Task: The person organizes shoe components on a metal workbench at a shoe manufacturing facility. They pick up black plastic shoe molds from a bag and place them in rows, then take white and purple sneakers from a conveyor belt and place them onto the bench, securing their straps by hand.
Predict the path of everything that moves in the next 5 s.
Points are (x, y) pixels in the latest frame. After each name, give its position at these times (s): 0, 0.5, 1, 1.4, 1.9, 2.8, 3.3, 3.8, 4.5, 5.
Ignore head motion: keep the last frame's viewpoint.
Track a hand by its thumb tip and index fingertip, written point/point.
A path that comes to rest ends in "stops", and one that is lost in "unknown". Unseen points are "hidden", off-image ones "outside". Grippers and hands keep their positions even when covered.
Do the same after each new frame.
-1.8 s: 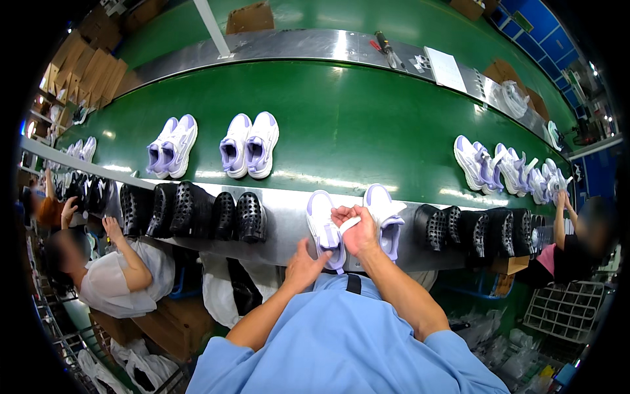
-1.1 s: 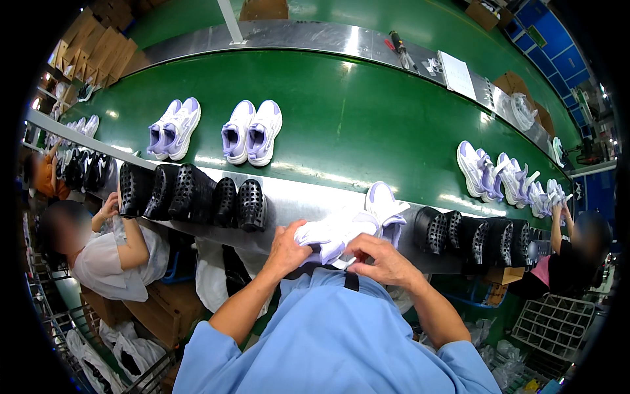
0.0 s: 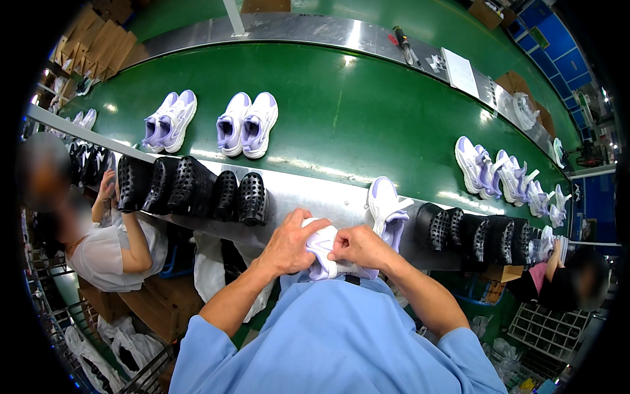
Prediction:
white and purple sneaker: (323, 248) (324, 207) stops
white and purple sneaker: (388, 213) (388, 213) (388, 213) (380, 215) (384, 209) (369, 201) (375, 210) (370, 215) (363, 210) (370, 210)
left hand: (311, 248)/(326, 223) (316, 234)/(303, 226) (311, 225)/(305, 226) (358, 238)/(352, 231) (356, 217)/(351, 212) (360, 220)/(351, 223) (364, 222)/(353, 224) (354, 221)/(351, 227) (354, 222)/(348, 227) (357, 223)/(358, 218)
right hand: (330, 253)/(340, 251) (325, 229)/(332, 221) (337, 230)/(341, 225) (376, 243)/(387, 238) (366, 226)/(364, 216) (355, 224)/(357, 231) (384, 210)/(381, 219) (374, 214)/(377, 221) (361, 228)/(362, 233) (367, 232)/(373, 232)

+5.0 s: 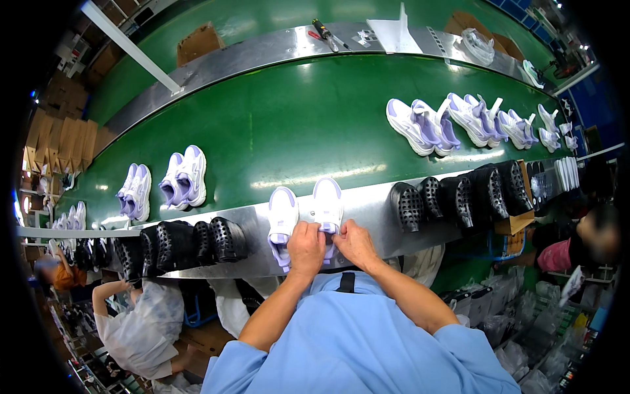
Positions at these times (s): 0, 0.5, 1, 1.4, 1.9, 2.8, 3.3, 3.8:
white and purple sneaker: (282, 225) (282, 225) (278, 220) (275, 224) (279, 223) (279, 220) (239, 152) (229, 163)
white and purple sneaker: (328, 215) (324, 218) (308, 208) (308, 208) (308, 208) (308, 215) (266, 153) (258, 156)
white and purple sneaker: (409, 127) (409, 127) (409, 127) (409, 127) (409, 127) (409, 127) (387, 125) (357, 134)
white and purple sneaker: (435, 127) (435, 127) (435, 127) (435, 127) (435, 127) (435, 127) (415, 123) (385, 139)
left hand: (319, 232)/(317, 228) (281, 256)/(271, 246) (281, 250)/(274, 239) (283, 247)/(277, 241) (283, 241)/(278, 238) (308, 269)/(307, 251) (265, 189)/(262, 174) (300, 210)/(293, 202)
right hand: (335, 236)/(343, 233) (331, 235)/(340, 230) (282, 248)/(279, 240) (286, 243)/(286, 238) (295, 243)/(303, 239) (319, 238)/(324, 227) (406, 164)/(405, 139) (368, 148)/(373, 142)

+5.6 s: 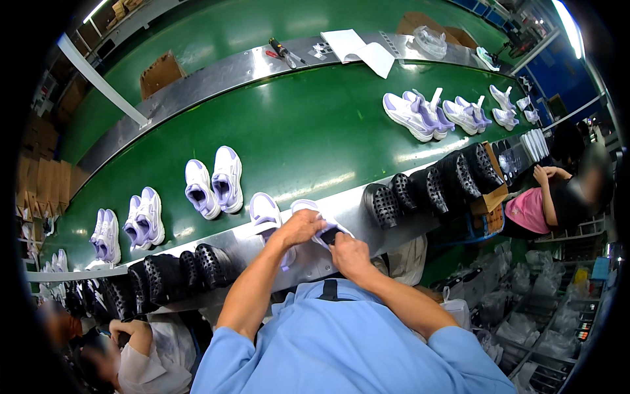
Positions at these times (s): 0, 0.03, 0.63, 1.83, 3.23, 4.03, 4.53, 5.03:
white and purple sneaker: (268, 223) (268, 223) (268, 223) (268, 223) (282, 228) (288, 228) (283, 230) (282, 234)
white and purple sneaker: (319, 224) (318, 223) (319, 220) (303, 230) (312, 215) stops
black plastic shoe mold: hidden hidden hidden (186, 267) (299, 234) (295, 238) (287, 240) hidden
left hand: (326, 225)/(317, 228) (329, 226)/(320, 229) (320, 237)/(308, 230) (199, 282)/(186, 286) (285, 229)/(286, 225) (291, 251)/(275, 230) (279, 251)/(273, 239) (276, 252)/(267, 238)
right hand: (331, 247)/(339, 240) (330, 246)/(336, 238) (331, 232)/(338, 225) (316, 256)/(325, 253) (298, 244)/(308, 235) (296, 241)/(308, 223) (287, 242)/(284, 215) (274, 234)/(271, 230)

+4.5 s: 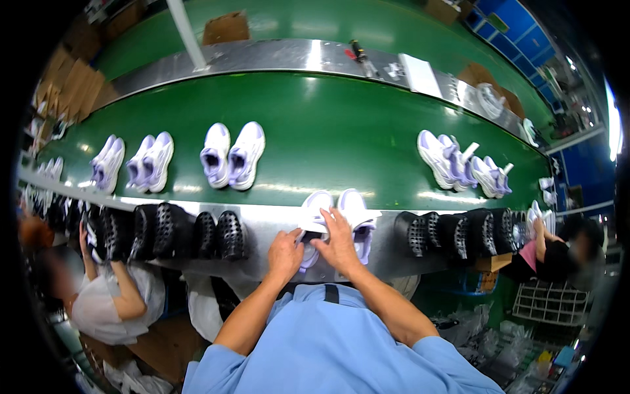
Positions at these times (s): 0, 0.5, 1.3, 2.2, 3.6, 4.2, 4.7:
white and purple sneaker: (313, 226) (313, 230) (309, 222) (312, 230) (291, 265) (289, 227) (288, 224)
left hand: (301, 245)/(299, 231) (299, 245)/(295, 228) (315, 246)/(316, 240) (298, 259)/(282, 241) (273, 265)/(269, 239) (294, 250)/(289, 242) (308, 256)/(307, 244)
right hand: (316, 239)/(324, 212) (310, 228)/(305, 222) (333, 205)/(329, 215) (324, 247)/(325, 240) (301, 261)/(304, 254) (302, 250)/(310, 247) (340, 253)/(349, 251)

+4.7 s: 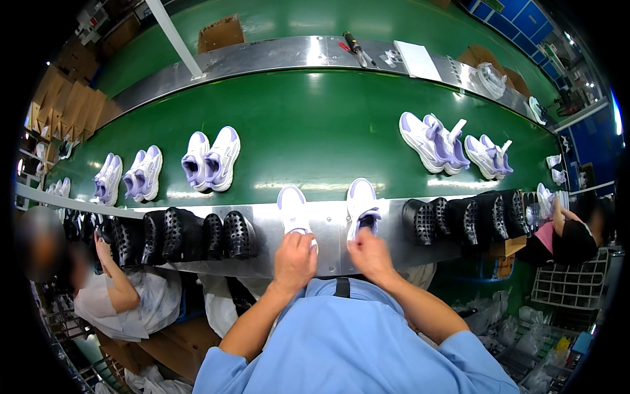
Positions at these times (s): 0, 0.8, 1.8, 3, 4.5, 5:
white and purple sneaker: (294, 218) (314, 221) stops
white and purple sneaker: (362, 210) (367, 211) (355, 219) (349, 219) (355, 223) (352, 219)
left hand: (316, 249)/(314, 237) (370, 239)/(359, 239) (346, 232)/(338, 240) (341, 230)/(340, 240) (344, 231)/(343, 244) (350, 236)/(344, 232)
right hand: (348, 243)/(357, 242) (361, 236)/(368, 237) (361, 214)/(359, 225) (355, 232)/(355, 237) (355, 237)/(356, 243) (366, 241)/(371, 241)

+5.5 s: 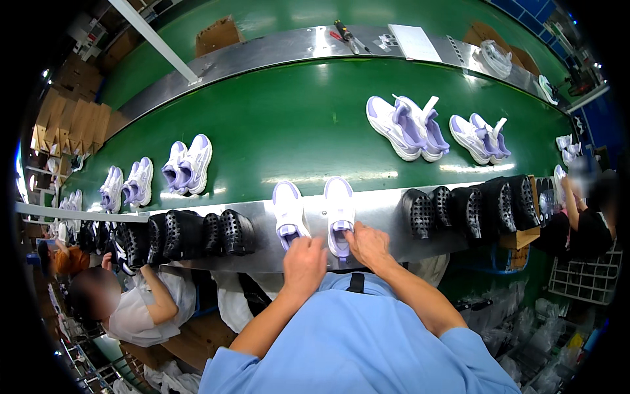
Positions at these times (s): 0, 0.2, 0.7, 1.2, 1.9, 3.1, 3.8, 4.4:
white and purple sneaker: (289, 214) (291, 216) (286, 191) (245, 153) stops
white and purple sneaker: (340, 216) (328, 214) (315, 190) (278, 149) stops
white and purple sneaker: (393, 128) (393, 128) (393, 128) (395, 127) (317, 212) (305, 219) stops
white and purple sneaker: (422, 128) (422, 128) (422, 128) (424, 126) (361, 204) (338, 207) (347, 212) (362, 205)
black plastic shoe mold: hidden hidden hidden hidden hidden (378, 275) (369, 237) (369, 218)
left hand: (325, 254)/(321, 243) (304, 260)/(308, 249) (315, 220)/(309, 208) (289, 208)/(284, 195) (313, 218)/(297, 179) (370, 278)/(368, 254) (346, 210)/(347, 207) (366, 231)/(351, 191)
right hand: (348, 232)/(358, 233) (336, 230)/(346, 230) (370, 207)/(379, 199) (413, 162)/(412, 145) (329, 249)/(332, 234) (396, 274)/(396, 262) (375, 238)/(389, 249) (373, 226)/(385, 214)

